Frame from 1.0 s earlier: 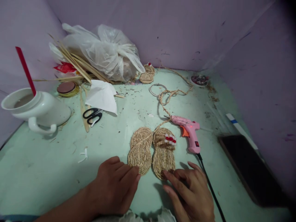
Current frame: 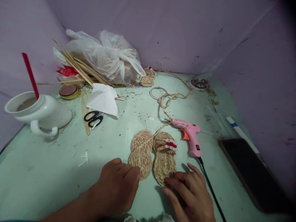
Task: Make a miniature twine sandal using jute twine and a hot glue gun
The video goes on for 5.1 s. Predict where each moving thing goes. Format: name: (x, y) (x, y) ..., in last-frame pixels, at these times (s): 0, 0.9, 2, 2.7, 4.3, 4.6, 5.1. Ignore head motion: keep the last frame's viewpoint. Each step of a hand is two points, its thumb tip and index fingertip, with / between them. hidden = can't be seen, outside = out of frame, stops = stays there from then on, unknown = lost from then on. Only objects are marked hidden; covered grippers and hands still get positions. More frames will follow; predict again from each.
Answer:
plain coiled twine sole: (141, 154) (141, 154) (142, 150) (137, 148) (116, 154) stops
left hand: (136, 176)/(140, 177) (132, 166)/(131, 170) (141, 165)/(138, 140) (137, 158)/(130, 134) (106, 136)/(107, 135) (111, 135)/(112, 133) (107, 135)/(112, 133)
right hand: (169, 184)/(166, 182) (169, 185)/(168, 183) (174, 185)/(172, 189) (195, 193)/(198, 207) (136, 144)/(123, 140) (137, 149)/(128, 151) (135, 158)/(127, 151)

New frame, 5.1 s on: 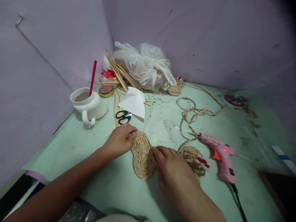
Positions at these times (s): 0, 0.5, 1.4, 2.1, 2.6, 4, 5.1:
plain coiled twine sole: (142, 155) (143, 155) (143, 152) (146, 158) (143, 157) (147, 161) (148, 143)
left hand: (135, 134)/(138, 133) (135, 134)/(139, 131) (132, 134)/(132, 129) (145, 151)/(144, 147) unknown
right hand: (159, 162)/(151, 154) (150, 177)/(153, 158) (167, 162)/(158, 149) (186, 172)/(181, 162) (191, 183)/(186, 175) (146, 198)/(141, 179) (215, 185)/(207, 179)

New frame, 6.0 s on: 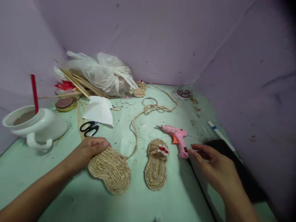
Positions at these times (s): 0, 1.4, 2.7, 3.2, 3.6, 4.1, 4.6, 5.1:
plain coiled twine sole: (110, 169) (136, 160) (139, 154) stops
twine sandal with beaded strap: (156, 164) (158, 164) (158, 158) stops
left hand: (112, 144)/(111, 153) (122, 178)/(132, 159) (125, 161)/(127, 150) (147, 182)/(144, 159) (129, 162)/(138, 151) (144, 151)/(145, 141) (143, 147)/(146, 140) (145, 143)/(148, 137)
right hand: (190, 149)/(191, 147) (163, 179)/(168, 162) (175, 171)/(174, 165) (155, 192)/(151, 172) (152, 191)/(148, 173) (131, 189)/(131, 168) (135, 185)/(130, 168) (134, 182)/(130, 169)

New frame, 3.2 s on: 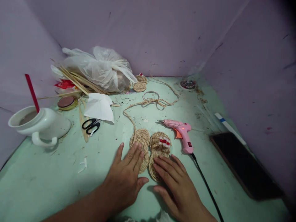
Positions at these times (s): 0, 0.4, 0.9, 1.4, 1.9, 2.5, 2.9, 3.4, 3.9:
left hand: (148, 178)/(145, 155) (129, 158)/(137, 147) (144, 147)/(146, 137) (144, 143)/(147, 135) (145, 139)/(149, 133) (127, 154)/(135, 150) (125, 160)/(131, 161) (120, 153)/(123, 154) (123, 154)/(124, 156)
right hand: (156, 186)/(152, 168) (153, 186)/(149, 169) (132, 184)/(132, 164) (136, 180)/(131, 164) (135, 177)/(131, 164) (197, 161)/(201, 161) (185, 160)/(184, 165) (205, 157)/(201, 153) (210, 160)/(207, 157)

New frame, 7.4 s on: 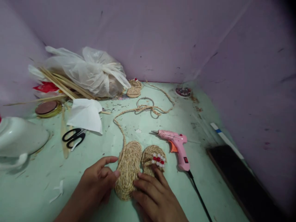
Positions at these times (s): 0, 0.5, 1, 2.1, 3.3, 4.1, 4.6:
twine sandal with beaded strap: (153, 166) (152, 177) (150, 181) (157, 204) (160, 218) stops
left hand: (120, 167)/(117, 162) (139, 162)/(141, 152) (147, 155)/(146, 149) (163, 194)/(168, 179) (162, 194)/(163, 182) (160, 189)/(160, 179) (163, 192)/(162, 180)
right hand: (138, 198)/(133, 197) (180, 172)/(179, 152) (167, 182)/(165, 164) (168, 205)/(157, 165) (171, 192)/(159, 166) (167, 191)/(158, 171) (169, 192)/(156, 174)

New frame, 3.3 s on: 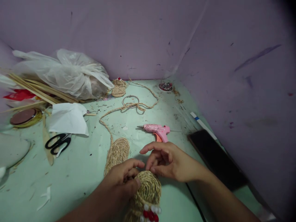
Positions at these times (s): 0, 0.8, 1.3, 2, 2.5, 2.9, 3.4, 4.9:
plain coiled twine sole: (117, 157) (117, 157) (117, 157) (117, 157) (117, 157) (117, 157) (117, 157) (102, 182)
twine sandal with beaded strap: (145, 201) (143, 202) (143, 202) (143, 202) (143, 202) (142, 203) (139, 189) (137, 185)
left hand: (145, 180)/(147, 170) (144, 176)/(145, 168) (145, 178)/(147, 168) (149, 176)/(149, 171) (144, 176)/(146, 170) (145, 177)/(147, 170) (114, 154)/(116, 150) (108, 169)/(112, 170)
right hand: (152, 177)/(142, 156) (149, 176)/(141, 161) (152, 178)/(139, 164) (150, 179)/(137, 164) (150, 177)/(138, 163) (151, 181)/(138, 164) (150, 169)/(143, 165) (122, 151)/(124, 143)

